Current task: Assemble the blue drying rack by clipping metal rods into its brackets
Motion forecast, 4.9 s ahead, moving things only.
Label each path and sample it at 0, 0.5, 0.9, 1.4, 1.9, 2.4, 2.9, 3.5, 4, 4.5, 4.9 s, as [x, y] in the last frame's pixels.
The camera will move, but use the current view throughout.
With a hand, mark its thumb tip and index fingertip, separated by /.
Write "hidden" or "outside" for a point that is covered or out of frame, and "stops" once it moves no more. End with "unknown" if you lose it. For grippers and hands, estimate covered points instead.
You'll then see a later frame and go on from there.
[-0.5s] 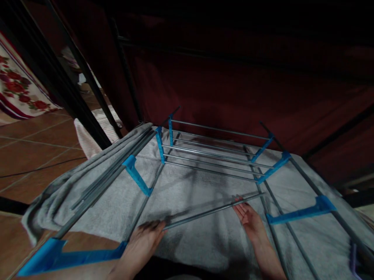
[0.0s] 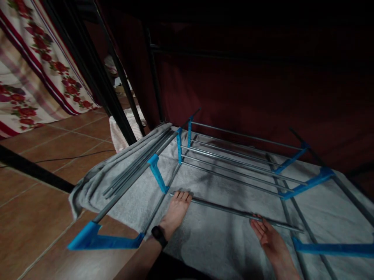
long silver metal rod: [231, 211] [231, 210] [233, 210] [236, 211] [235, 211] [238, 210] [239, 212] [241, 212] [242, 212] [241, 208] [242, 201]
left hand: [186, 201]/[190, 201] [189, 199]/[192, 197] [189, 199]/[192, 196] [183, 197]/[189, 190] [184, 195]/[189, 188] [184, 191]/[188, 185] [171, 196]/[172, 196] [167, 187]/[164, 183] [167, 189]/[165, 186] [169, 200]/[163, 189] [180, 183]/[177, 172]
right hand: [262, 220]/[260, 220] [247, 222]/[243, 221] [224, 215]/[220, 205] [225, 213]/[214, 203] [218, 209]/[211, 202] [219, 206]/[213, 200] [220, 207]/[213, 200] [222, 206]/[215, 200] [222, 206]/[214, 199] [225, 206]/[214, 196] [225, 193]/[214, 183]

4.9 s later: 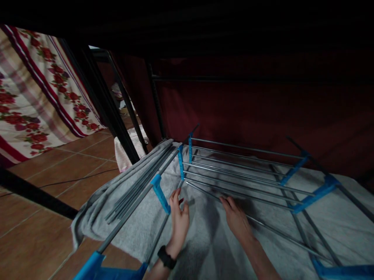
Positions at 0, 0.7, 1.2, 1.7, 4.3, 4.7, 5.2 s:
long silver metal rod: [250, 218] [250, 189] [254, 178] [255, 174] [258, 164] [258, 165] [256, 167]
left hand: [184, 202]/[180, 190] [180, 170]/[175, 161] [183, 165]/[178, 156] [184, 163]/[178, 153] [178, 155]/[183, 154] [180, 157]/[183, 154] [182, 157]/[183, 150]
right hand: [231, 210]/[219, 199] [220, 176]/[213, 170] [221, 169]/[213, 164] [220, 166]/[212, 162] [213, 158]/[213, 161] [212, 159]/[213, 163] [211, 161]/[211, 166]

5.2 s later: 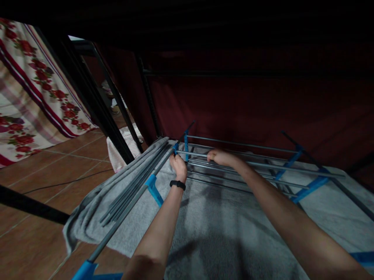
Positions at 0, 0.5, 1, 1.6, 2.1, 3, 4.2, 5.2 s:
long silver metal rod: [252, 163] [247, 164] [232, 161] [231, 160] [228, 160] [223, 158] stops
left hand: [177, 155]/[179, 149] [179, 159]/[175, 149] [206, 167]/[205, 151] [290, 173]/[293, 164] [326, 184]/[316, 178] [319, 177]/[311, 178] [317, 175]/[309, 178] [316, 179]/[314, 176]
right hand: [208, 159]/[208, 164] [207, 158]/[207, 162] [220, 161]/[211, 153] [345, 184]/[335, 170] unknown

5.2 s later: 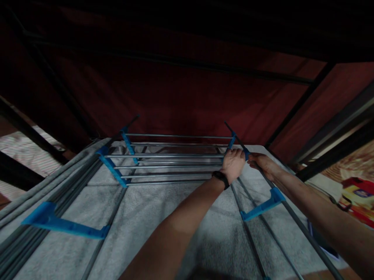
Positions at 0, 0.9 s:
left hand: [244, 161]/[243, 158] [204, 190]/[211, 189]
right hand: [246, 157]/[243, 156] [211, 175]/[208, 178]

